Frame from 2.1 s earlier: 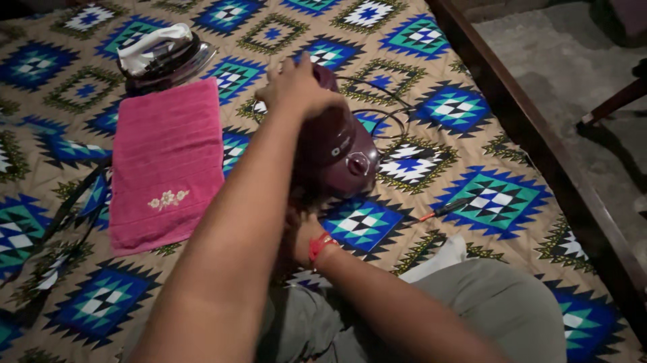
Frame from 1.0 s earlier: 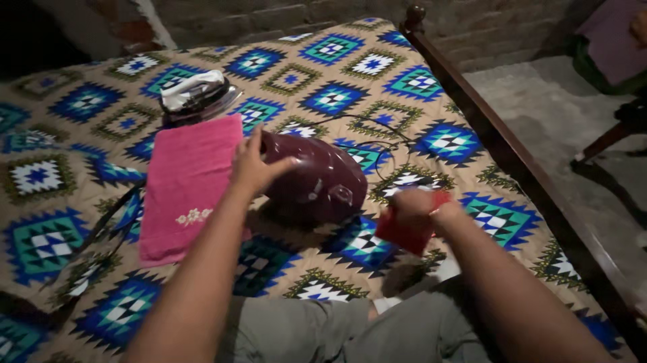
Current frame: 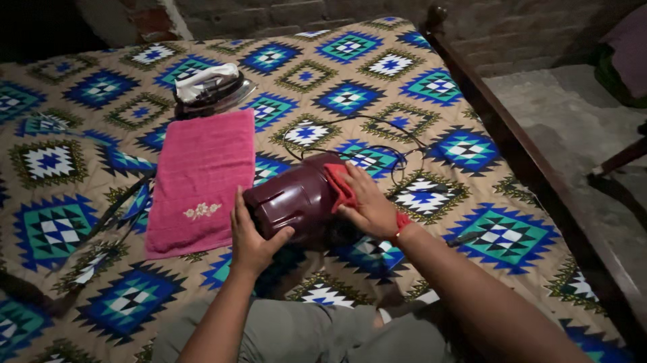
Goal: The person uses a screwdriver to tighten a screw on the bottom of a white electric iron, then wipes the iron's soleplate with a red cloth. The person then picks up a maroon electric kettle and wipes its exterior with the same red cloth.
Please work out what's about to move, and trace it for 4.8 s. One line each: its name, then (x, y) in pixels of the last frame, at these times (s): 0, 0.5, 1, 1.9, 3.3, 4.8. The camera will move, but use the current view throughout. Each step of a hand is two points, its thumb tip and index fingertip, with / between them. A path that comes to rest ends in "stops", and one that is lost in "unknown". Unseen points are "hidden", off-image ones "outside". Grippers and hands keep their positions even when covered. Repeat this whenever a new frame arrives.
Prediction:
maroon mixer base (kettle-like appliance): (298, 200) (315, 199) (320, 220) (353, 244) (334, 250) (319, 226)
red cloth: (340, 186) (362, 178) (356, 187) (381, 175) (363, 226) (352, 199)
left hand: (292, 231)/(236, 189) (300, 197)/(256, 145) (299, 232)/(270, 161) (343, 283)/(345, 203) (327, 303)/(294, 223) (306, 241)/(261, 174)
right hand: (344, 203)/(344, 166) (360, 178)/(353, 170) (353, 187)/(345, 184) (372, 174)/(375, 179) (378, 245)/(365, 224) (359, 196)/(344, 176)

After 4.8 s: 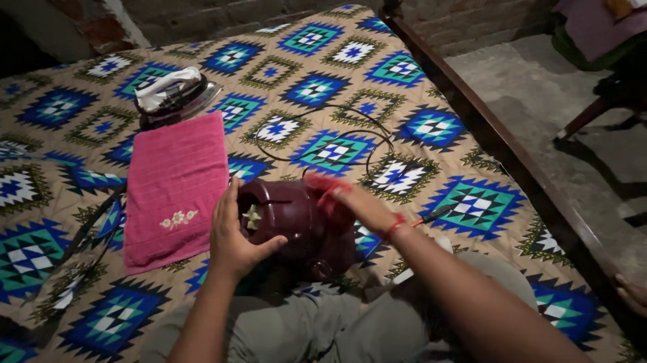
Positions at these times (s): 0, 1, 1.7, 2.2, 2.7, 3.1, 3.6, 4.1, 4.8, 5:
maroon mixer base (kettle-like appliance): (296, 224) (292, 204) (316, 188) (291, 189) (311, 203) (327, 207) (328, 205) (320, 210) (301, 204) (304, 204)
red cloth: (330, 194) (298, 189) (300, 186) (308, 174) (311, 163) (333, 160) (324, 146) (326, 168) (322, 182) (338, 174)
left hand: (285, 240)/(233, 178) (283, 213)/(241, 167) (296, 163)/(247, 140) (292, 177)/(254, 140) (318, 193)/(285, 141) (318, 219)/(297, 144) (328, 207)/(301, 137) (307, 228)/(287, 149) (307, 219)/(260, 163) (310, 224)/(269, 166)
right hand: (335, 190)/(319, 172) (281, 238)/(286, 181) (277, 254)/(297, 183) (290, 211)/(309, 154) (316, 186)/(304, 147) (346, 168)/(316, 154) (333, 149)/(321, 150) (333, 172)/(323, 175) (308, 206)/(329, 170) (333, 188)/(330, 165)

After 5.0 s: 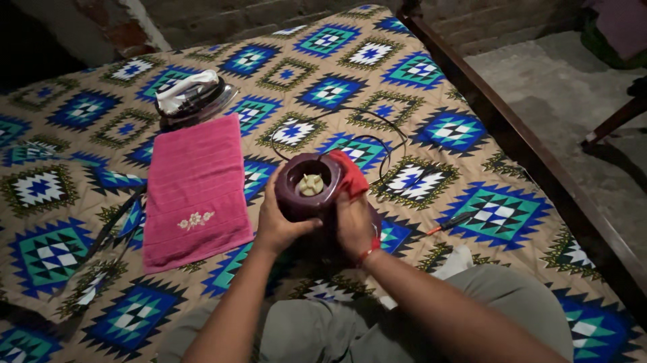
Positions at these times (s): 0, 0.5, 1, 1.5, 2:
red cloth: (350, 173) (350, 171) (341, 179) (333, 170) (321, 175)
right hand: (345, 187)/(342, 164) (347, 188)/(337, 178) (325, 202)/(342, 174) (325, 197)/(333, 169) (306, 214)/(322, 172)

